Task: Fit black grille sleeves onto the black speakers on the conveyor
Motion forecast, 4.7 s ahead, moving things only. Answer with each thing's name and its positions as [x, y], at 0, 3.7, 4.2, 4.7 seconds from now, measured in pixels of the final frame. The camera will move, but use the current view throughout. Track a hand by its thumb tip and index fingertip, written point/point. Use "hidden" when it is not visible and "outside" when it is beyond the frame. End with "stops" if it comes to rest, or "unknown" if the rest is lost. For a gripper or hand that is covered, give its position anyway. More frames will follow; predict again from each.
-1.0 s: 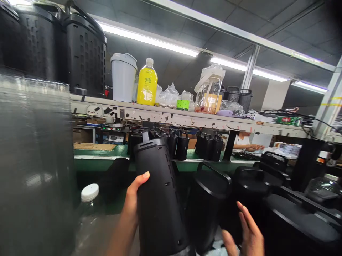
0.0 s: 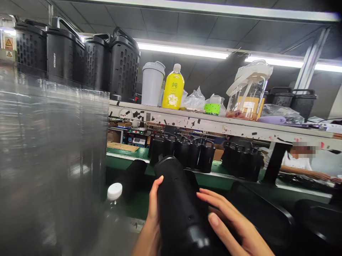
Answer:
black speaker with handle: [179, 210] hidden hidden [215, 181]
black speaker with handle: [259, 222] hidden [249, 224] [244, 238]

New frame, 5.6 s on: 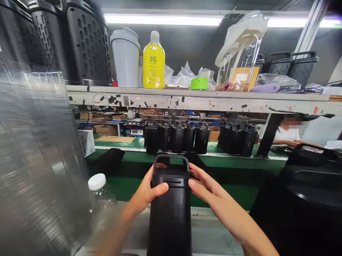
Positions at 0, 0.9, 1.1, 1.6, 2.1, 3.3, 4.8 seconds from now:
black speaker with handle: [170, 213] [170, 210] [170, 212] [168, 212] [171, 216] [182, 203] [183, 193]
left hand: [166, 183]/[165, 169] [169, 185]/[167, 170] [170, 187]/[167, 171] [170, 177]/[162, 169] [156, 163]/[160, 165] [179, 178]/[178, 170] [178, 189]/[175, 174]
right hand: [190, 176]/[187, 165] [183, 186]/[175, 176] [183, 186]/[175, 176] [178, 175]/[176, 166] [161, 183]/[179, 164] [201, 159]/[185, 160] [197, 168]/[188, 170]

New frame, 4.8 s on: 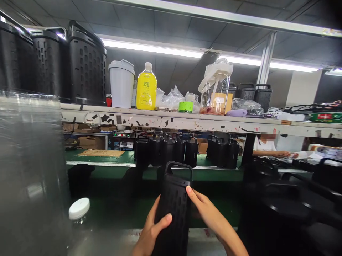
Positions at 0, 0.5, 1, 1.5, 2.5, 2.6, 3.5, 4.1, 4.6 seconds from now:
black speaker with handle: [174, 213] [174, 218] [175, 217] [175, 216] [173, 217] [173, 217] [182, 209] [182, 212] [180, 211]
left hand: [169, 209]/[165, 192] [169, 210]/[164, 194] [171, 210]/[164, 193] [172, 211]/[163, 195] [169, 208]/[162, 194] [169, 209]/[162, 194] [185, 225]/[163, 188] [180, 239]/[156, 189] [180, 237]/[155, 190]
right hand: [186, 185]/[178, 187] [197, 185]/[195, 188] [190, 187]/[188, 190] [190, 186]/[188, 192] [201, 195]/[203, 207] [206, 200]/[207, 210] [204, 178]/[193, 175] [207, 206]/[199, 178] [201, 199]/[195, 175]

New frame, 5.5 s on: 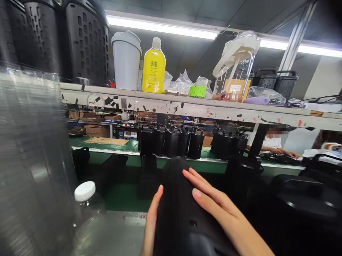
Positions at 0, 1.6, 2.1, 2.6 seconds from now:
black speaker with handle: [184, 217] hidden [226, 159] hidden
black speaker with handle: [240, 182] [240, 182] [240, 182] [193, 184]
right hand: [191, 184]/[183, 170] [218, 163]/[206, 163] [225, 168]/[212, 166] [288, 183]/[274, 175]

